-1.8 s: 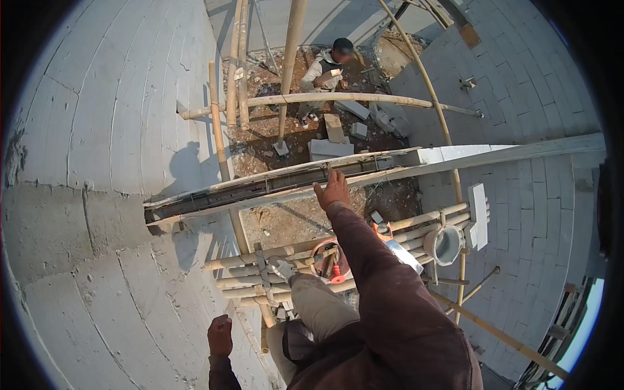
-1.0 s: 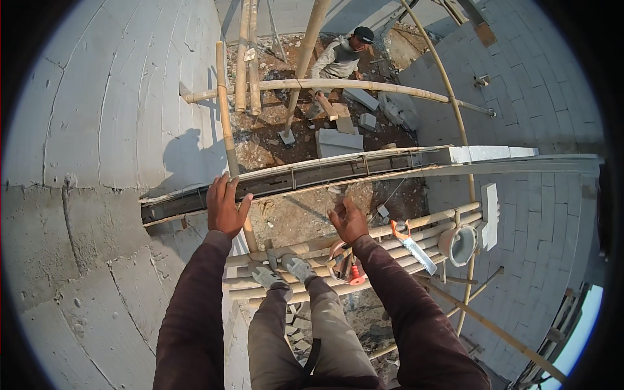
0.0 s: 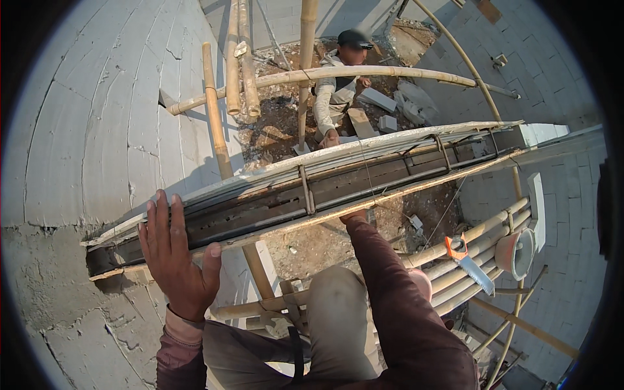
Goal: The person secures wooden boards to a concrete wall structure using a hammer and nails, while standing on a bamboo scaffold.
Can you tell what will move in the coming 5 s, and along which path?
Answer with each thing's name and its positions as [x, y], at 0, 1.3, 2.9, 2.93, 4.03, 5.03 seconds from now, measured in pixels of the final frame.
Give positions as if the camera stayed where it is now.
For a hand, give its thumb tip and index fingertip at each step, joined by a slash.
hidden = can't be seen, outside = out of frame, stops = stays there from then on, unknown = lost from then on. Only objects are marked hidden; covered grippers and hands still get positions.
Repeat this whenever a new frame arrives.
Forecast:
short wooden block: hidden [396, 250] [427, 294] [427, 298] [106, 290] [106, 276]
left hand: [213, 243]/[176, 200] [219, 228]/[175, 195] [13, 205]/[25, 159] unknown
right hand: [327, 202]/[338, 184] [411, 244]/[436, 230] [464, 329]/[508, 265] [463, 342]/[511, 269] [229, 333]/[211, 310] [189, 303]/[190, 290]

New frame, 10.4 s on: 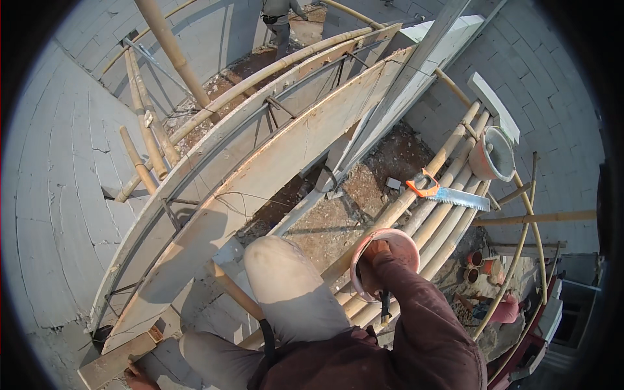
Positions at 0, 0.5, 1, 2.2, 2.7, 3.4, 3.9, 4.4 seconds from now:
left hand: [126, 360]/[136, 370] [130, 362]/[139, 374] [129, 362]/[139, 373] [135, 361]/[142, 369] [136, 359]/[141, 367] [136, 357]/[140, 365] [137, 356]/[141, 364] [129, 363]/[132, 357]
right hand: [364, 251]/[365, 246] [367, 254]/[368, 248] [366, 253]/[367, 246] [380, 248]/[381, 241] [331, 231]/[336, 227] [126, 362]/[124, 356] stops

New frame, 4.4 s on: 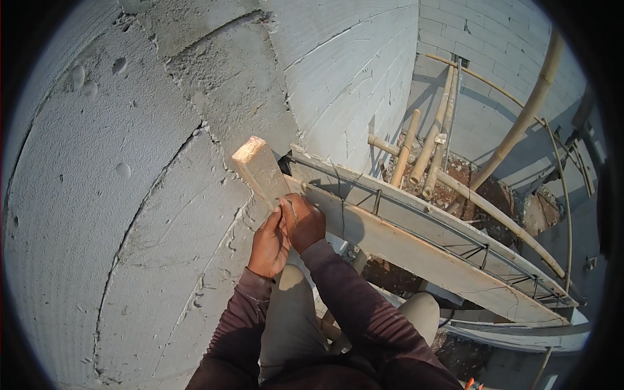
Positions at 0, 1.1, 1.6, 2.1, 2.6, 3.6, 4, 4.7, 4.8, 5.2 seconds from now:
short wooden block: [263, 175] [259, 183] [283, 199] [272, 178] [265, 174] [260, 173] [259, 174] [271, 179] [278, 183] [272, 191]
wooden-handled hatchet hammer: outside outside outside [482, 378] [477, 292] [329, 236] [321, 242] [303, 243] stops
metal nail: [280, 198] hidden hidden hidden [287, 200] [287, 198] [288, 201] [299, 200] stops
left hand: [276, 207]/[287, 211] [250, 176]/[263, 173] [267, 175]/[279, 174] [270, 189]/[278, 189] [274, 198]/[281, 199] [272, 197]/[279, 199] [271, 197]/[280, 198] [277, 219]/[276, 209] [271, 215]/[273, 185] [251, 183]/[278, 155]
right hand: [282, 202]/[285, 201] outside outside outside [428, 316]/[449, 298] [315, 265]/[328, 243] [316, 277]/[326, 257] [302, 271]/[308, 257] stops

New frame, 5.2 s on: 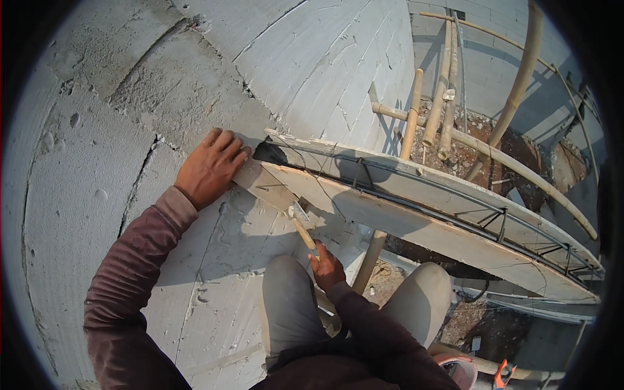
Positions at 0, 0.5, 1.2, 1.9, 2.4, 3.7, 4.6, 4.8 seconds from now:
short wooden block: [255, 179] [262, 179] [263, 178] [262, 178] [278, 170] [278, 171] [262, 179] [262, 180]
wooden-handled hatchet hammer: [302, 229] [295, 246] [300, 231] [308, 219] [316, 217] [325, 218] [311, 218] [313, 217]
left hand: [235, 175]/[254, 143] [238, 170]/[253, 143] [238, 166]/[253, 143] [240, 165]/[254, 145] [248, 160]/[264, 139] [254, 156]/[268, 139] [242, 163]/[252, 146] [242, 163]/[252, 146]
right hand: [313, 256]/[319, 240] [319, 266]/[323, 251] [318, 252]/[325, 239] [308, 251]/[310, 241] [310, 242]/[316, 230] [319, 243]/[330, 227] [307, 244]/[317, 227] [308, 245]/[317, 228]

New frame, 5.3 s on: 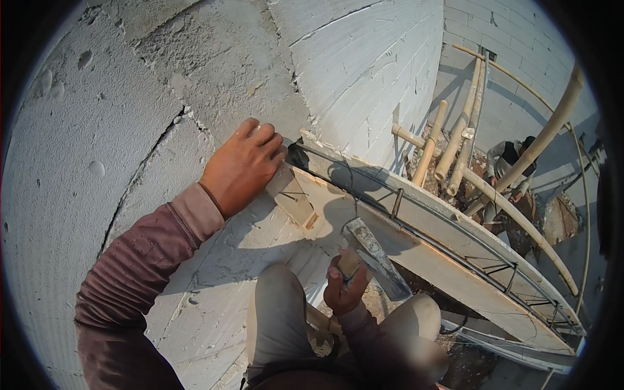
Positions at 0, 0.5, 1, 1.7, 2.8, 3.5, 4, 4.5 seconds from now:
wooden-handled hatchet hammer: [361, 255] [402, 298] [332, 238] [422, 306] [304, 228] [318, 234] [301, 260] [319, 268]
left hand: [266, 164]/[281, 148] [266, 164]/[281, 147] [263, 164]/[281, 146] [267, 163]/[283, 146] [265, 164]/[280, 148] [261, 164]/[277, 148] [256, 168]/[276, 148] [247, 169]/[275, 143]
right hand: [325, 269]/[336, 249] [342, 279]/[349, 258] [321, 260]/[330, 249] [346, 275]/[353, 259] [311, 264]/[323, 253] [312, 262]/[324, 256] [318, 290]/[328, 284] [321, 303]/[329, 298]

